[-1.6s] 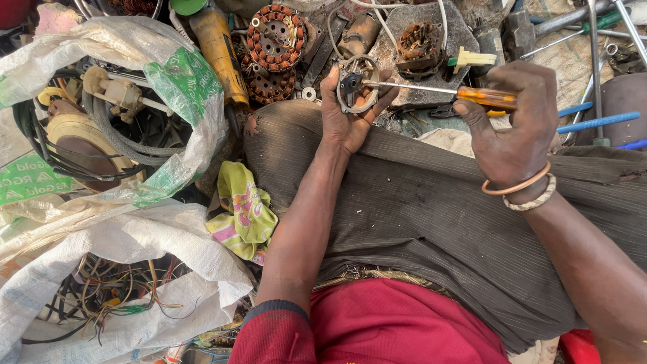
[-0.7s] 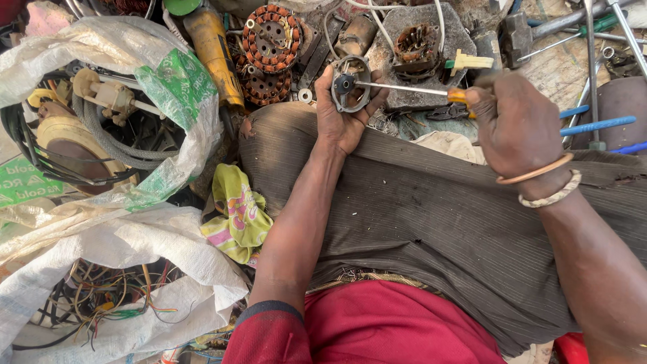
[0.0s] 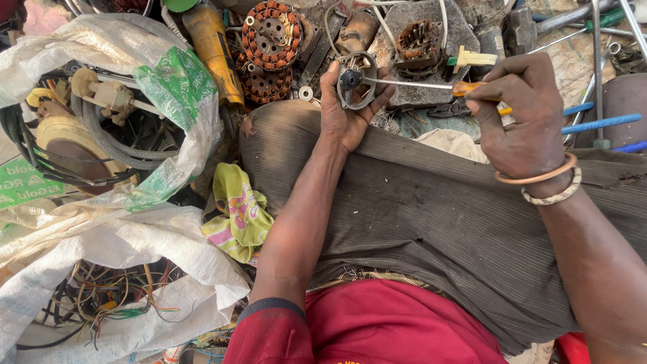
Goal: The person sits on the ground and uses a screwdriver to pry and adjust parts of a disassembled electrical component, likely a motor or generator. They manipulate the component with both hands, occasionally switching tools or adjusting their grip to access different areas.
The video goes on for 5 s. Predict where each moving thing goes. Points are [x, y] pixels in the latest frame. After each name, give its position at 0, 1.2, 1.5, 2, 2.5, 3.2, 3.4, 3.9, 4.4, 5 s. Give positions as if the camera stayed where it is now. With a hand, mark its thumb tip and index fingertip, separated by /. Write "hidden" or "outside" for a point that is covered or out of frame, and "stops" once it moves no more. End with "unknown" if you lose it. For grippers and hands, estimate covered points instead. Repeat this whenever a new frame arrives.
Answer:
orange-handled screwdriver: [461, 89] [465, 94] [464, 92] [458, 93] [448, 101] [447, 103] [447, 104] [427, 95] [372, 45] [388, 33]
right hand: [468, 97]/[482, 83] [470, 96]/[484, 82] [473, 100]/[492, 75] [467, 99]/[482, 93] [453, 111]/[468, 101] [454, 112]/[470, 102] [453, 114]/[469, 103] [431, 102]/[443, 85] [339, 66]/[346, 49] [344, 62]/[349, 44]

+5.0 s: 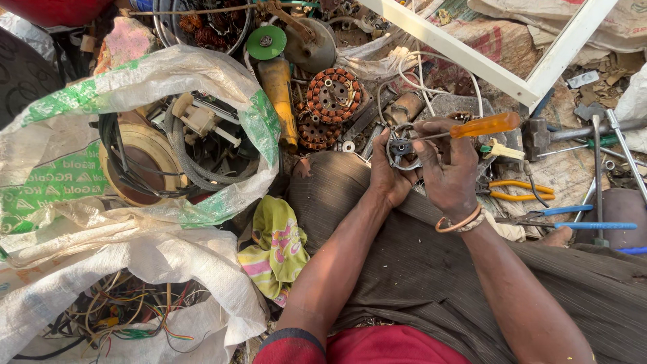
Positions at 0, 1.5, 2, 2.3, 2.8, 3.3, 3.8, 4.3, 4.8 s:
orange-handled screwdriver: [461, 130] [531, 177] [583, 211] [574, 218] [562, 214] [562, 210] [556, 207] [561, 198] [560, 202]
round metal motor end cover: [403, 148] [405, 149] [331, 143] [109, 127] [175, 176] [158, 202] [165, 202] outside hidden
left hand: [383, 129]/[410, 133] [382, 132]/[421, 135] [298, 132]/[346, 118] [130, 128]/[102, 111] [174, 179]/[154, 150] [170, 229]/[128, 182] [113, 228]/[123, 180] [22, 276]/outside [117, 205]/[33, 198]
right hand: [416, 141]/[425, 129] [479, 171]/[478, 168] [534, 209]/[532, 205] [530, 216]/[527, 209] [527, 208]/[521, 208] [520, 208]/[517, 211] [514, 208]/[510, 211] [522, 200]/[517, 201] [525, 205]/[534, 187]

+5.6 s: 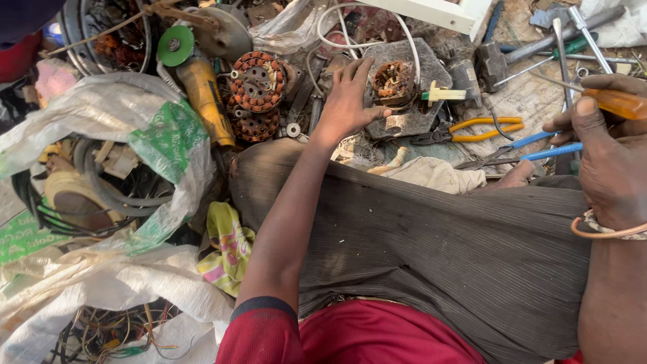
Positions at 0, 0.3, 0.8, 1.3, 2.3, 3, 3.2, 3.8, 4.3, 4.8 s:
orange-handled screwdriver: [596, 96] [558, 80] [525, 77] [543, 67] [421, 120] [508, 103] [474, 125] [437, 108] [431, 118] [428, 120]
small copper-wound stator: [392, 81] [386, 85] [306, 46] [296, 59] stops
motor rotor in metal housing with white cord: hidden [390, 95] [390, 95] [387, 90] [382, 92] [401, 106] [403, 104] stops
left hand: [392, 115]/[369, 55] [394, 119]/[372, 60] [335, 62]/[285, 23] [380, 113]/[370, 103] [396, 118]/[379, 88] [401, 157]/[372, 125] [407, 150]/[377, 119] [404, 144]/[414, 113] stops
right hand: [575, 102]/[588, 85] [523, 101]/[543, 89] [490, 101]/[510, 93] [518, 91]/[512, 86] [397, 157]/[410, 127] [523, 109]/[539, 96] [476, 128]/[487, 116] [447, 122]/[444, 108] [450, 133]/[436, 115] [456, 139]/[432, 119]

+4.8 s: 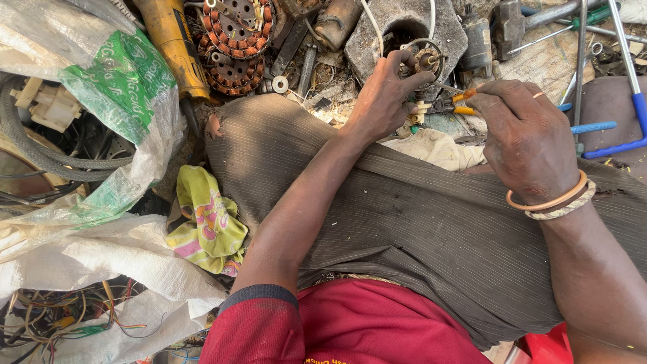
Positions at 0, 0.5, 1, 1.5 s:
orange-handled screwdriver: [465, 95] [477, 98] [463, 98] [488, 105]
left hand: [416, 110]/[431, 79] [415, 111]/[430, 65] [414, 110]/[408, 41] [409, 108]/[417, 49]
right hand: [493, 121]/[471, 96] [475, 119]/[493, 92] [472, 108]/[469, 97] [480, 106]/[513, 122]

